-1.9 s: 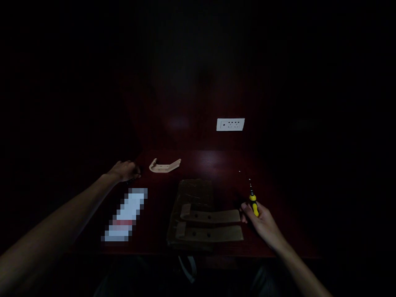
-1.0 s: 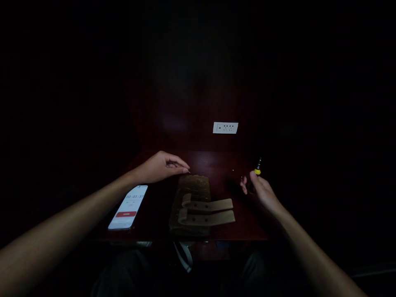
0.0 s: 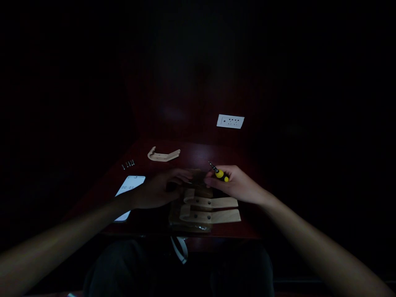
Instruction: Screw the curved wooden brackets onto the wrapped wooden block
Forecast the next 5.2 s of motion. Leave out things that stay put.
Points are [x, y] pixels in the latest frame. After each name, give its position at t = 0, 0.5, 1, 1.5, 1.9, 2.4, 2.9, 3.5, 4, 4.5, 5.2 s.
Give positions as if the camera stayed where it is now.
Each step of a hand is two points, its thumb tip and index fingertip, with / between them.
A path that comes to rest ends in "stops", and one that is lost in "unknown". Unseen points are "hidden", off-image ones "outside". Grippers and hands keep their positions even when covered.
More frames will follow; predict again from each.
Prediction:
yellow and black screwdriver: [220, 173] [209, 185] [205, 190] [203, 190] [203, 190] [202, 190] [202, 190] [202, 189] [202, 188] [203, 185] [205, 181]
left hand: [185, 190]/[195, 177] [187, 204]/[196, 189] [189, 206]/[196, 193] [189, 205]/[196, 192] [190, 205]/[197, 192] [191, 205]/[199, 192] [190, 205]/[198, 191] [190, 205]/[197, 192] [183, 208]/[195, 190] [202, 218]/[206, 173] [186, 179]/[196, 181]
right hand: [208, 181]/[207, 184] [205, 197]/[200, 196] [202, 199]/[203, 202] [199, 200]/[203, 202] [199, 201]/[201, 201] [199, 201]/[200, 202] [199, 202]/[201, 202] [200, 202]/[200, 201] [199, 201]/[198, 199] [201, 201]/[194, 198] [200, 201]/[199, 194]

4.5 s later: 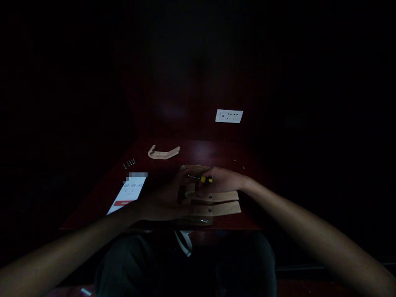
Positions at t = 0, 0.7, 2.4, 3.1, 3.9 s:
yellow and black screwdriver: [203, 179] [205, 175] [208, 174] [223, 174] [210, 175]
left hand: [202, 211]/[205, 167] [185, 175]/[195, 175] unknown
right hand: [201, 195]/[195, 192] [201, 195]/[200, 189] [202, 191]/[202, 186] [222, 183]/[217, 178] [206, 181]/[204, 180]

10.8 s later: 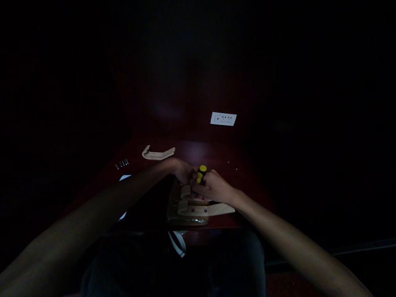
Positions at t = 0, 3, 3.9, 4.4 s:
yellow and black screwdriver: [200, 175] [190, 191] [200, 209] [205, 214]
left hand: [184, 185]/[192, 191] [180, 188]/[190, 187] [188, 201]/[192, 193] [185, 204]/[190, 192]
right hand: [192, 185]/[195, 194] [192, 201]/[194, 197] [196, 200]/[194, 198] [200, 199]/[197, 201]

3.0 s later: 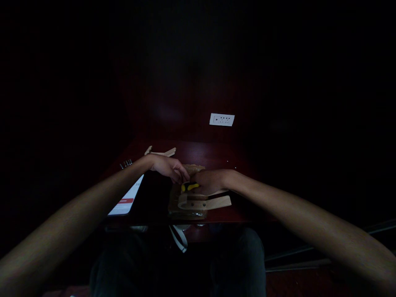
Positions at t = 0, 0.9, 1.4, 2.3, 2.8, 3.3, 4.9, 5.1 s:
yellow and black screwdriver: [190, 187] [199, 203] [204, 208] [205, 211] [205, 212] [200, 206] [215, 179] [215, 179]
left hand: [180, 184]/[190, 184] [188, 196]/[192, 189] [186, 199]/[190, 188] [187, 197]/[189, 190] [186, 195]/[190, 189] [186, 199]/[191, 189] unknown
right hand: [192, 196]/[194, 193] [196, 196]/[194, 194] [199, 195]/[197, 197] [202, 194]/[196, 199] [202, 193]/[195, 199] [198, 194]/[197, 193] [205, 189]/[205, 184] [206, 188]/[205, 186]

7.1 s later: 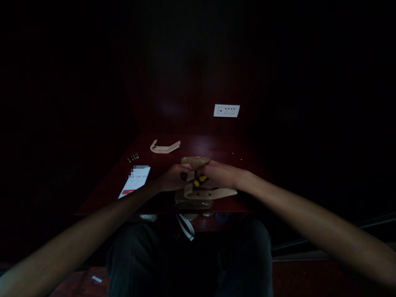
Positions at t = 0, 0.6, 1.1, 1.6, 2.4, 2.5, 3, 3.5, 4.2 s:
yellow and black screwdriver: [200, 180] [201, 182] [200, 179] [202, 179] [205, 178] [210, 175] [235, 157] [221, 166] [226, 159]
left hand: [194, 185]/[192, 184] [195, 185]/[192, 183] [181, 194]/[193, 184] [187, 201]/[197, 170] [197, 166]/[202, 170] [199, 166]/[204, 169] [206, 188]/[200, 188] [200, 183]/[204, 179] [198, 182]/[202, 179]

